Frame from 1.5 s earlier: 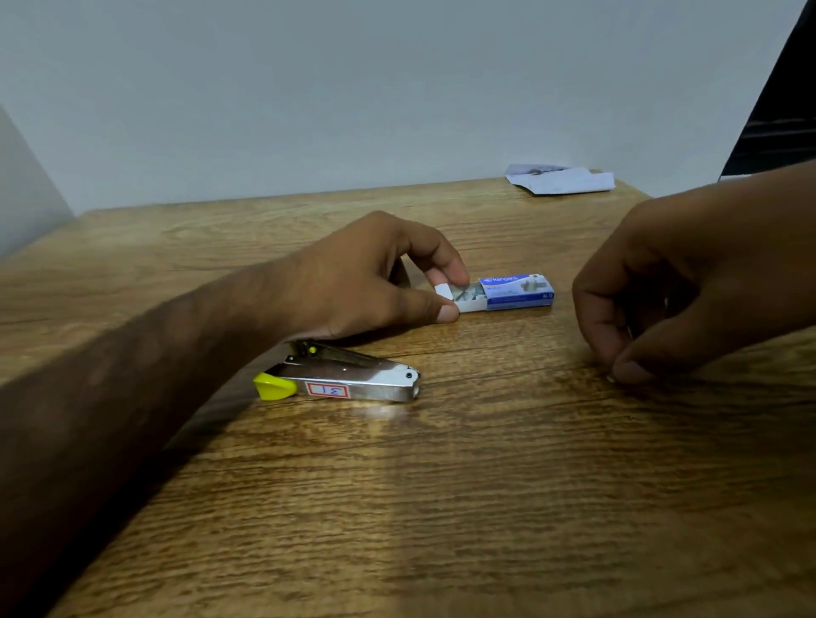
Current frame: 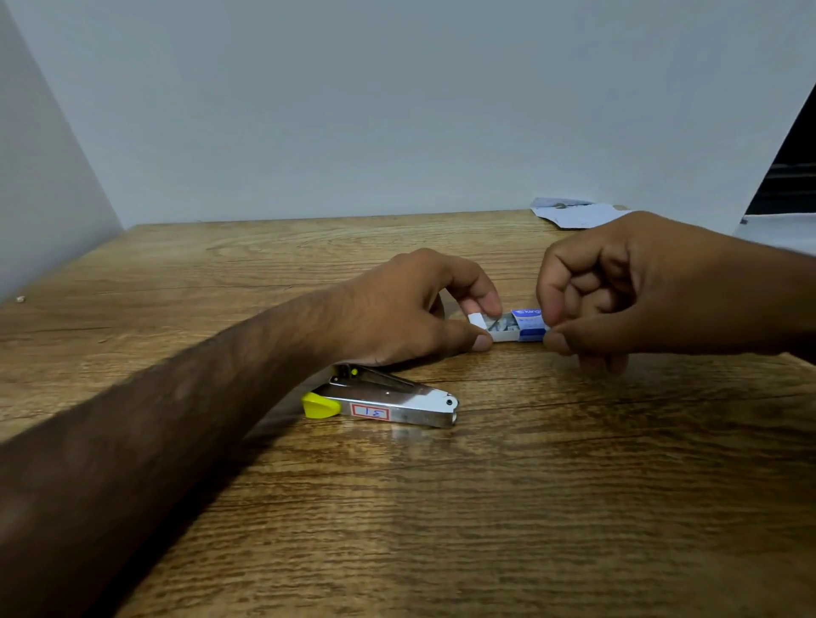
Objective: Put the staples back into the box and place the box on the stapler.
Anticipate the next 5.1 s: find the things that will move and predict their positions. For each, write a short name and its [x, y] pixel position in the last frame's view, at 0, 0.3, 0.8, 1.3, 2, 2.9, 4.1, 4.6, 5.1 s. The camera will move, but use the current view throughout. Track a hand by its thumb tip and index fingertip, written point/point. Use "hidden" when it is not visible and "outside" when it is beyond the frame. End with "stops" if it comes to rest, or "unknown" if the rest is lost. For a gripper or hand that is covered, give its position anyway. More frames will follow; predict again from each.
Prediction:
blue and white staple box: [527, 326] [525, 328] [531, 326] [521, 332] [524, 323] [522, 321] [503, 325] [502, 324] [399, 364]
small piece of metal staples: [546, 331] [528, 313] hidden hidden hidden hidden hidden hidden hidden
left hand: [485, 336]/[496, 313] [487, 337]/[496, 314] [489, 337]/[497, 313] [492, 340]/[491, 278] [487, 340]/[479, 319] [481, 339]/[486, 301] [484, 344]/[484, 316] [482, 344]/[476, 316] [368, 340]/[382, 295]
right hand: [548, 334]/[551, 319] [554, 301]/[523, 305] [517, 287]/[502, 284] [495, 316]/[473, 316] [541, 337]/[521, 304] [541, 330]/[519, 302] [507, 340]/[494, 313] [499, 339]/[488, 314] [406, 401]/[393, 352]

